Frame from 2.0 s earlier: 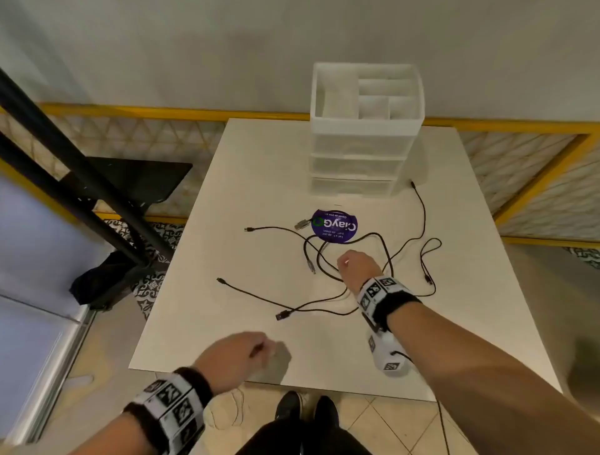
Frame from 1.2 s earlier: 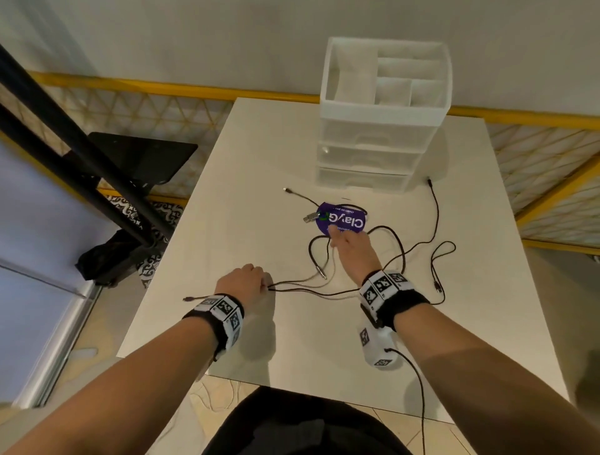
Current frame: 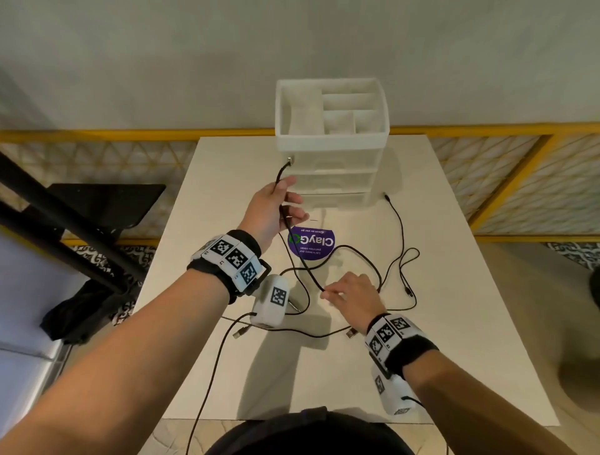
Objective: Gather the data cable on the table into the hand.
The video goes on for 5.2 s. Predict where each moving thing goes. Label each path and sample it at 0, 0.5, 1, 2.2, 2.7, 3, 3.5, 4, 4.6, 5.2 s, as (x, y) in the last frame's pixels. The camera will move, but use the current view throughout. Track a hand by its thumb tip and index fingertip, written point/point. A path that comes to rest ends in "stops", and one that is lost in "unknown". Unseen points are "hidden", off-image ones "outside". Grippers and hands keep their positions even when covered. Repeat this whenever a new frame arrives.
black data cables: (323, 277) (313, 295) (310, 294) (351, 289) (351, 288) (343, 289) (340, 282) (350, 280) (349, 289) (358, 271)
left hand: (283, 186)/(297, 181) (207, 207)/(224, 221) (224, 256)/(234, 261) (343, 214)/(338, 229) (335, 233)/(329, 242) (315, 234)/(316, 253) (345, 224)/(357, 233) (348, 210)/(355, 228) (352, 224)/(353, 244) (365, 198)/(376, 214)
right hand: (324, 292)/(323, 294) (322, 284)/(312, 285) (294, 312)/(301, 314) (361, 273)/(359, 279) (357, 322)/(355, 317) (366, 321)/(357, 318) (343, 254)/(341, 258) (378, 246)/(378, 254) (386, 263)/(391, 266) (363, 257)/(368, 257)

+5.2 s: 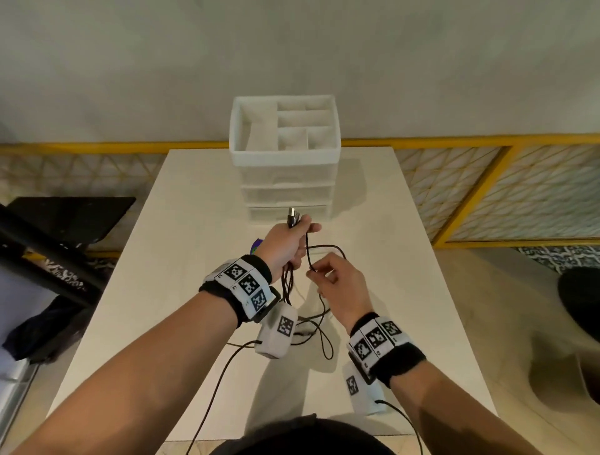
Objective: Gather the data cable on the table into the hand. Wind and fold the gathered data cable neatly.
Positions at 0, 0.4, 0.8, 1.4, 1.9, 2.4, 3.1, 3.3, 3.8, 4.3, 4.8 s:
black data cables: (305, 286) (293, 278) (290, 272) (283, 269) (285, 274) (292, 195) (298, 203) (296, 194) (280, 190) (276, 189) (253, 190)
left hand: (309, 215)/(321, 230) (284, 183)/(295, 199) (298, 195)/(302, 215) (286, 170)/(290, 189) (271, 145)/(277, 175) (233, 171)/(226, 184) (257, 162)/(263, 187) (258, 158)/(265, 185) (285, 180)/(281, 184) (281, 165)/(283, 192) (244, 130)/(250, 161)
right hand: (310, 272)/(313, 272) (311, 293)/(311, 289) (284, 174)/(281, 184) (286, 203)/(278, 202) (261, 221)/(260, 209) (304, 174)/(298, 200) (285, 164)/(268, 147) (279, 160)/(275, 163) (283, 133)/(281, 148) (287, 126)/(270, 133) (280, 206)/(277, 219)

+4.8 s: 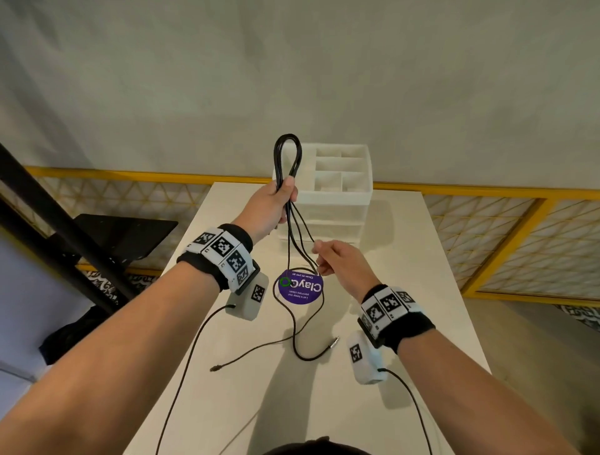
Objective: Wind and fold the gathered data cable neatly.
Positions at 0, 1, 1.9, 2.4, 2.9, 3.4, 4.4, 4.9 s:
black data cables: (293, 225) (286, 235) (311, 227) (310, 239) (304, 253) (313, 211) (307, 213) (323, 232)
left hand: (292, 175)/(294, 201) (277, 174)/(283, 195) (321, 223)/(315, 237) (326, 239)/(315, 255) (326, 232)/(324, 259) (306, 203)/(307, 224) (314, 209)/(308, 224) (336, 240)/(332, 240)
right hand: (316, 241)/(311, 252) (304, 254)/(319, 267) (325, 215)/(310, 203) (321, 234)/(327, 230) (316, 234)/(325, 240) (326, 214)/(324, 190) (321, 214)/(338, 202) (319, 196)/(321, 207)

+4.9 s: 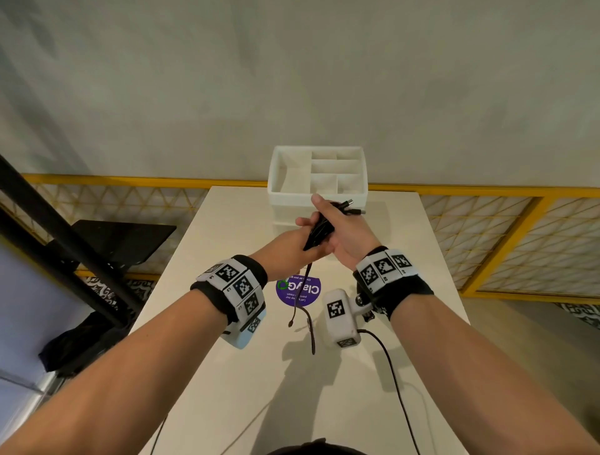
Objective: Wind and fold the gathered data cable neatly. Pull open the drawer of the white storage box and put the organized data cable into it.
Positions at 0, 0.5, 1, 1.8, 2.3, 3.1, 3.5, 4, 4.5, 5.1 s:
black data cables: (317, 235) (314, 221) (283, 195) (303, 237) (305, 240) (305, 235) (316, 237) (316, 237) (311, 233) (325, 232)
left hand: (331, 242)/(327, 242) (324, 222)/(316, 239) (295, 188)/(293, 202) (320, 243)/(308, 257) (322, 237)/(305, 253) (318, 233)/(312, 245) (333, 240)/(332, 249) (329, 241)/(329, 248) (324, 267)/(319, 269) (307, 253)/(300, 243)
right hand: (312, 198)/(314, 209) (324, 170)/(314, 192) (271, 261)/(274, 270) (313, 213)/(326, 227) (321, 233)/(312, 215) (331, 225)/(319, 199) (301, 211)/(298, 221) (313, 204)/(310, 229) (304, 226)/(292, 240) (335, 231)/(327, 230)

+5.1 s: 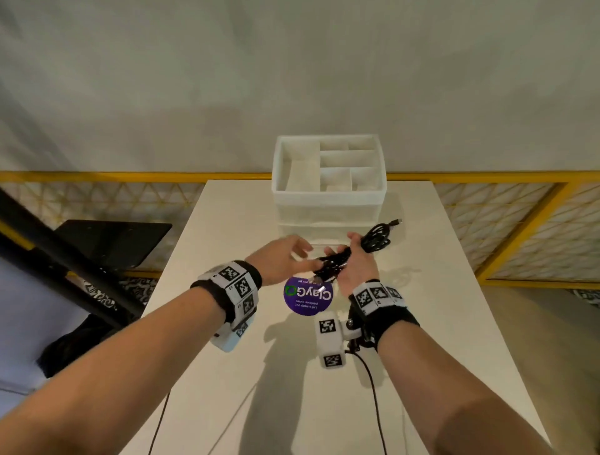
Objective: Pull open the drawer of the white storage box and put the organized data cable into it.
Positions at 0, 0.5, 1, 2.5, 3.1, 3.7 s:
black data cables: (352, 251) (329, 244) (332, 272) (313, 245) (318, 245) (318, 245)
translucent white plastic drawer: (326, 233) (322, 234) (321, 256) (321, 256) (321, 262) (321, 245)
left hand: (321, 263)/(311, 249) (299, 193)/(306, 187) (300, 192)/(301, 189) (301, 191)/(302, 187) (298, 191)/(300, 188) (298, 227)/(272, 187)
right hand: (351, 235)/(342, 234) (329, 238)/(328, 243) (329, 264)/(328, 264) (291, 256)/(297, 235) (326, 259)/(322, 249) (361, 251)/(365, 236)

